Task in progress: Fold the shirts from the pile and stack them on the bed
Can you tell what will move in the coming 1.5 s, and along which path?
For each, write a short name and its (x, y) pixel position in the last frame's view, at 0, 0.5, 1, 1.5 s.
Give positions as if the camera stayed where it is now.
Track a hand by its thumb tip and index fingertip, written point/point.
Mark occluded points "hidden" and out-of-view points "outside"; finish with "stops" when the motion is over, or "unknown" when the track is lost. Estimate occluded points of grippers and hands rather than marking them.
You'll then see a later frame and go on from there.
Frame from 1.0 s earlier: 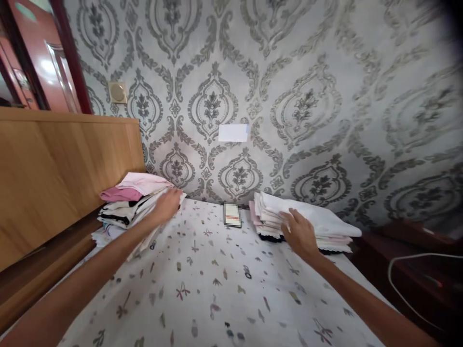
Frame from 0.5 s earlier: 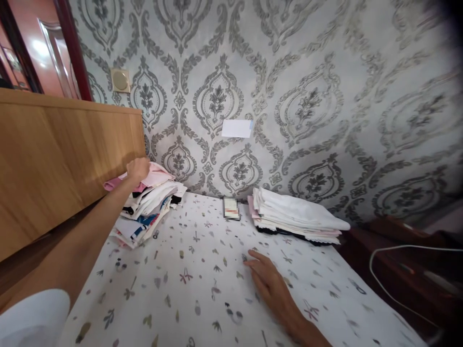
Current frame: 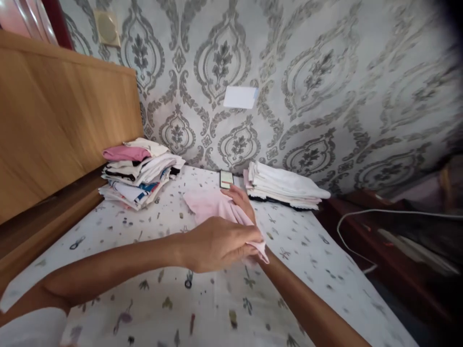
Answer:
light pink cartoon-print T-shirt: (216, 207) (246, 233) (365, 228) (233, 247)
left hand: (258, 244)/(255, 251) (253, 249)/(238, 251) (375, 241)/(340, 235) (167, 229)/(166, 224)
right hand: (226, 205)/(220, 189) (291, 225)/(280, 219) outside/(447, 141) (207, 210)/(210, 179)

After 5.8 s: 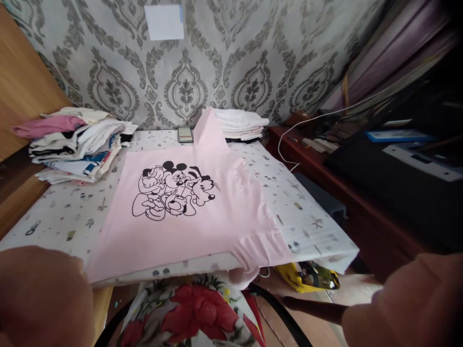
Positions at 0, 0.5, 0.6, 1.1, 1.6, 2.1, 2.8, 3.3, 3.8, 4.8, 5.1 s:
light pink cartoon-print T-shirt: (192, 202) (192, 202) (192, 202) (192, 202) (194, 204) (191, 192) (190, 190) (192, 197) (193, 195) (191, 204) (191, 204)

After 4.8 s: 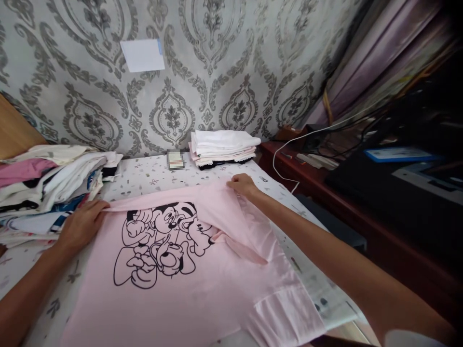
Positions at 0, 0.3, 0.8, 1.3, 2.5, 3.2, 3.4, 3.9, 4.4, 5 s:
left hand: (106, 208)/(110, 209) (103, 210)/(107, 211) (103, 215)/(108, 215) (101, 214)/(107, 214) (110, 200)/(106, 204) (154, 203)/(157, 197) (227, 268)/(229, 248) (225, 260)/(230, 268) (216, 273)/(217, 281) (218, 264)/(213, 269)
right hand: (229, 185)/(233, 186) (231, 185)/(234, 188) (225, 246)/(224, 235) (235, 241)/(240, 252) (231, 180)/(231, 182) (239, 177)/(231, 175) (235, 180)/(227, 179) (231, 179)/(222, 175) (218, 194)/(214, 186) (248, 263)/(251, 266)

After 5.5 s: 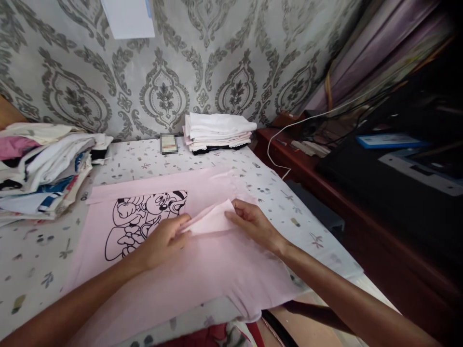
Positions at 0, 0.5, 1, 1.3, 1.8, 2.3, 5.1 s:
light pink cartoon-print T-shirt: (177, 236) (181, 237) (178, 233) (182, 236) (176, 237) (172, 244) (168, 226)
left hand: (192, 232)/(189, 237) (184, 218)/(183, 215) (212, 240)/(206, 209) (183, 187)/(178, 174) (115, 196)/(104, 184) (128, 207)/(124, 192) (83, 242)/(81, 243)
right hand: (226, 211)/(236, 221) (227, 206)/(223, 207) (204, 217)/(201, 200) (199, 173)/(204, 161) (202, 173)/(210, 164) (269, 214)/(265, 203) (255, 229)/(258, 223)

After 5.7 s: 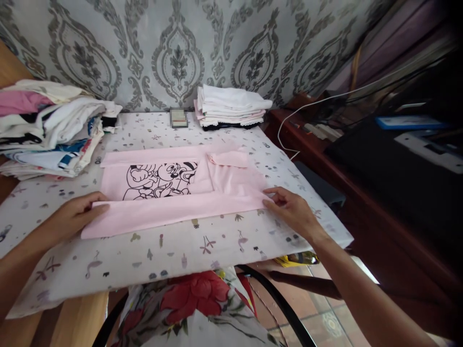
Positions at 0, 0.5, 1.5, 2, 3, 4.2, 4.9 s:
right hand: (263, 199)/(262, 193) (272, 201)/(266, 189) (269, 200)/(264, 200) (273, 202)/(268, 191) (233, 177)/(227, 171) (247, 162)/(240, 157) (229, 146)/(230, 139)

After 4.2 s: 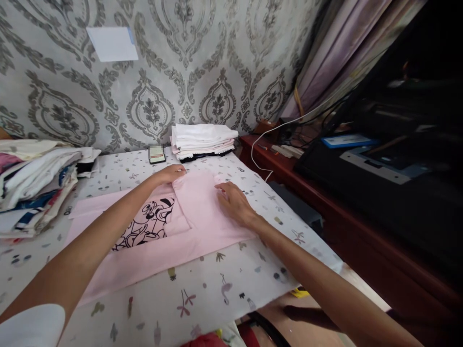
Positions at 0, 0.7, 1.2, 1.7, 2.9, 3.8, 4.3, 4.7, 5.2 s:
light pink cartoon-print T-shirt: (166, 227) (167, 226) (162, 224) (163, 227) (162, 225) (162, 225) (159, 227) (159, 227) (152, 230)
left hand: (185, 173)/(186, 175) (177, 181)/(183, 173) (170, 184)/(175, 186) (164, 191)/(171, 192) (198, 226)/(197, 202) (227, 279)/(236, 245) (129, 264)/(134, 233) (93, 273)/(100, 250) (65, 269)/(59, 278)
right hand: (220, 192)/(214, 187) (204, 177)/(205, 170) (210, 192)/(205, 193) (210, 208)/(204, 211) (217, 201)/(216, 194) (240, 229)/(231, 217) (221, 240)/(213, 217) (228, 231)/(223, 216) (221, 226)/(217, 213)

